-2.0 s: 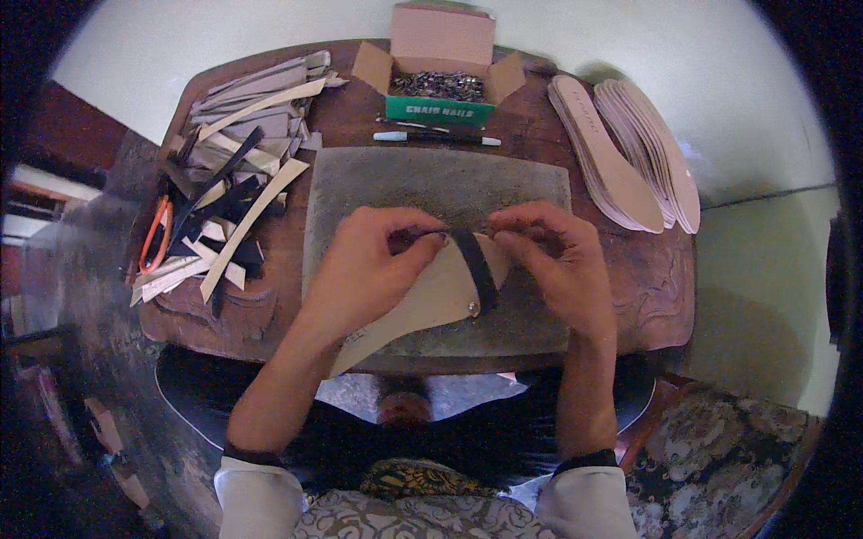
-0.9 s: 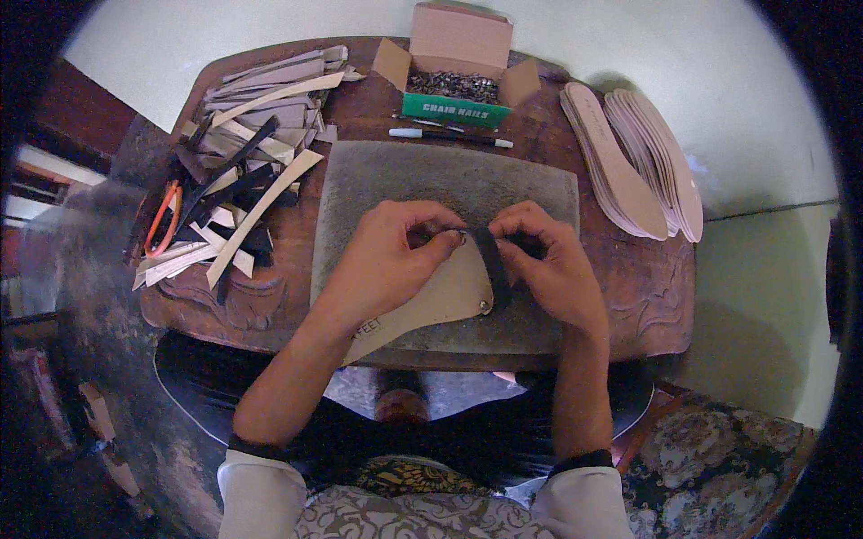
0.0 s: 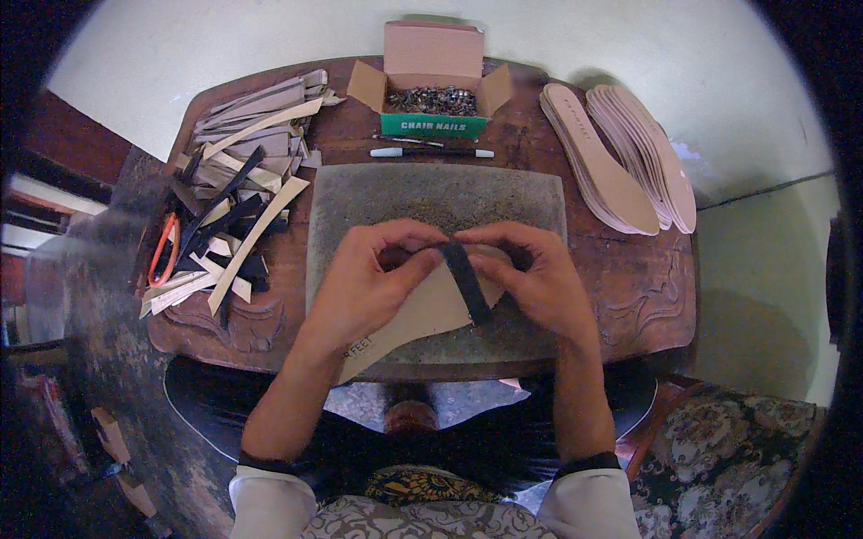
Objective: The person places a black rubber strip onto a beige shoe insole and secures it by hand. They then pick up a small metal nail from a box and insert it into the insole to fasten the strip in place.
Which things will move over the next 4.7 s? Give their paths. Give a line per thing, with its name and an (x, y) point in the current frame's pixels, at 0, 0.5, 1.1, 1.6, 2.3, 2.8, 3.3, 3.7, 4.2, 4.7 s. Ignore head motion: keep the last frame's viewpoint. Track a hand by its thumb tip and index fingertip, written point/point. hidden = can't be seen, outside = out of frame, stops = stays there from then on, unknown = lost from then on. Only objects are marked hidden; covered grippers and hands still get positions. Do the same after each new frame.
beige shoe insole: (426, 307) (426, 310) (426, 311) (426, 312) (426, 310) (420, 327) (417, 335) (417, 336) (420, 335) (428, 323)
black rubber strip: (467, 282) (451, 290) (450, 289) (451, 291) (452, 288) (421, 311) (425, 318) (426, 318) (433, 316) (418, 308)
left hand: (436, 260)/(443, 247) (425, 266)/(438, 253) (425, 264)/(438, 249) (426, 266)/(434, 253) (421, 265)/(432, 252) (405, 280)/(417, 256) (412, 285)/(427, 263) (410, 288)/(428, 267) (413, 285)/(431, 267) (405, 278)/(408, 250)
right hand: (471, 264)/(462, 240) (463, 272)/(455, 245) (461, 271)/(454, 253) (458, 266)/(455, 251) (456, 264)/(455, 247) (442, 282)/(439, 260) (446, 288)/(449, 269) (451, 287)/(453, 267) (452, 279)/(453, 266) (437, 280)/(439, 272)

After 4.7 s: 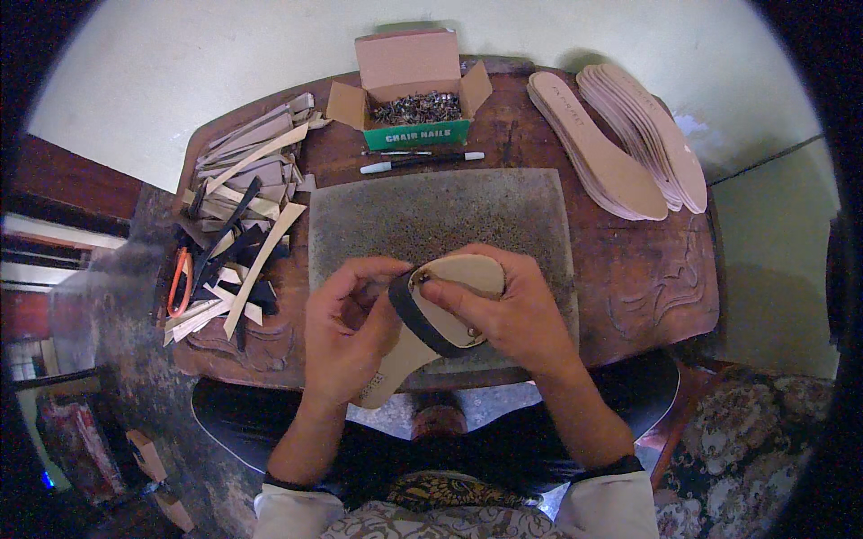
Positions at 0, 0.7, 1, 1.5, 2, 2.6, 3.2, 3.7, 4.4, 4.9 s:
beige shoe insole: (425, 334) (435, 334) (435, 334) (433, 335) (433, 333) (435, 333) (431, 328) (433, 324) (437, 303) (432, 302)
black rubber strip: (414, 321) (401, 323) (400, 322) (398, 324) (400, 321) (401, 322) (428, 309) (431, 299) (440, 241) (435, 229)
left hand: (399, 292)/(401, 264) (420, 284)/(413, 272) (420, 290)/(415, 275) (421, 296)/(411, 278) (425, 294)/(414, 279) (427, 295)/(414, 283) (419, 276)/(410, 262) (418, 262)/(413, 259) (403, 229)/(406, 216) (409, 239)/(403, 218)
right hand: (428, 292)/(432, 283) (428, 296)/(434, 282) (427, 300)/(433, 283) (425, 302)/(432, 284) (428, 299)/(431, 280) (430, 300)/(430, 281) (448, 275)/(445, 266) (444, 271)/(446, 265) (485, 225)/(479, 207) (474, 252)/(469, 220)

